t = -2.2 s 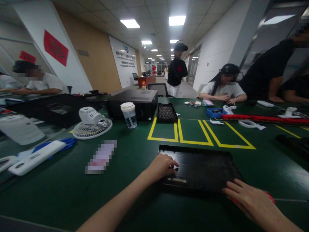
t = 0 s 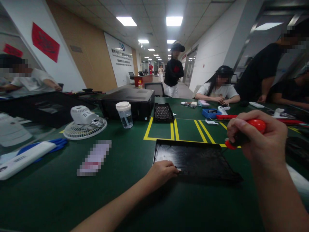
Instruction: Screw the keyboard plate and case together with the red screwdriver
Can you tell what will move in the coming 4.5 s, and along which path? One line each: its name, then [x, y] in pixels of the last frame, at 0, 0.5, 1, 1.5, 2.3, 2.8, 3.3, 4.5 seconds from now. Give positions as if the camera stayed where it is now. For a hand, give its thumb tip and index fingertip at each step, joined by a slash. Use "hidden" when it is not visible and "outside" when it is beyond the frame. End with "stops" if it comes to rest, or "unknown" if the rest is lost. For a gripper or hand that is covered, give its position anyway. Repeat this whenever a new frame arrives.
black plastic keyboard case: [192, 160] [195, 157] stops
red and black screwdriver: [233, 142] [217, 145] [207, 143] [209, 145] [207, 147] [208, 150] [206, 153] [196, 145]
left hand: [176, 175]/[178, 172] [180, 171]/[181, 168] [178, 163]/[179, 160] [173, 161]/[172, 157] [176, 165]/[175, 160] [177, 165]/[176, 162] [176, 166]/[177, 157] [161, 154]/[161, 149]
right hand: [233, 121]/[239, 126] [227, 119]/[231, 126] [222, 118]/[225, 125] [241, 122]/[236, 128] [246, 131]/[239, 132] [251, 137]/[240, 138] [249, 140]/[240, 143] [196, 127]/[196, 130]

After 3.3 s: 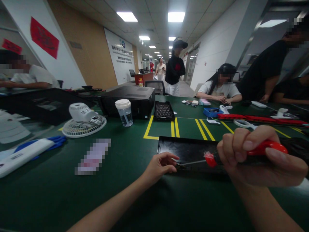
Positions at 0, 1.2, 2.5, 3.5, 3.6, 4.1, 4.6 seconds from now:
red and black screwdriver: [214, 159] [200, 148] [193, 148] [195, 150] stops
left hand: [177, 169]/[178, 159] [160, 155]/[161, 150] stops
right hand: [270, 147]/[259, 150] [200, 128]/[200, 132] [192, 131]/[193, 134] [198, 133]/[194, 136] [202, 133]/[194, 136] [205, 135]/[197, 138] [200, 136]/[194, 140]

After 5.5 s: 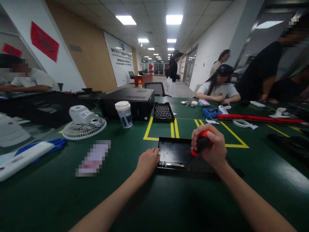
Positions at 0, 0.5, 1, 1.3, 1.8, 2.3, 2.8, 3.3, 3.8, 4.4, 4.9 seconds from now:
right hand: [206, 134]/[200, 136] [207, 134]/[201, 136] [207, 134]/[200, 136] [205, 135]/[198, 137] [196, 134]/[193, 134] [200, 131]/[191, 130] [201, 131]/[193, 129] [201, 130]/[194, 129] [200, 131]/[193, 129] [199, 131]/[192, 129] [197, 133]/[192, 129]

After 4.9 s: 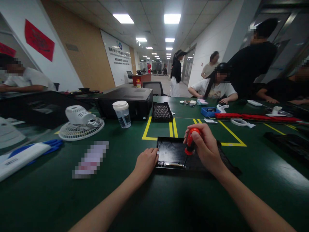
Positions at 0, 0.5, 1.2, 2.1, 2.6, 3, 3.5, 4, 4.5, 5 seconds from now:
red and black screwdriver: [190, 148] [191, 147] [192, 148] [195, 147] [194, 147] [193, 148] [193, 148] [194, 149] stops
right hand: [194, 133]/[189, 129] [196, 130]/[193, 127] [191, 132]/[196, 129] [193, 132]/[204, 130] [201, 130]/[197, 130] [203, 130]/[194, 130] [200, 131]/[194, 131] [200, 134]/[198, 134] [200, 134]/[201, 135] [198, 135]/[204, 136]

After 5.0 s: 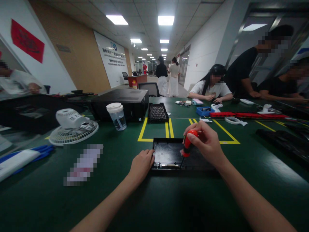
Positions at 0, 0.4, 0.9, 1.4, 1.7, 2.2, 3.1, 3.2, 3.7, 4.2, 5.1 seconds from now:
right hand: [188, 135]/[194, 136] [187, 134]/[195, 136] [186, 134]/[193, 135] [187, 134]/[194, 136] [186, 135]/[195, 138] [187, 133]/[183, 132] [198, 132]/[190, 137] [197, 132]/[189, 136] [197, 133]/[189, 136] [194, 134]/[190, 134] [192, 132]/[194, 132]

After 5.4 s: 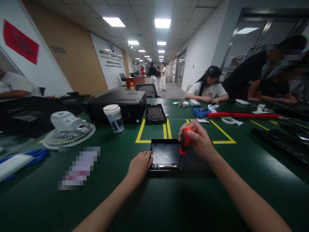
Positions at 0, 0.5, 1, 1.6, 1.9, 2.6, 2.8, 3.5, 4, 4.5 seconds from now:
right hand: [187, 131]/[189, 133] [187, 130]/[191, 132] [187, 130]/[194, 134] [188, 129]/[195, 135] [190, 130]/[197, 136] [189, 132]/[186, 129] [187, 131]/[183, 130] [187, 135]/[188, 134] [194, 132]/[186, 134] [190, 132]/[183, 132]

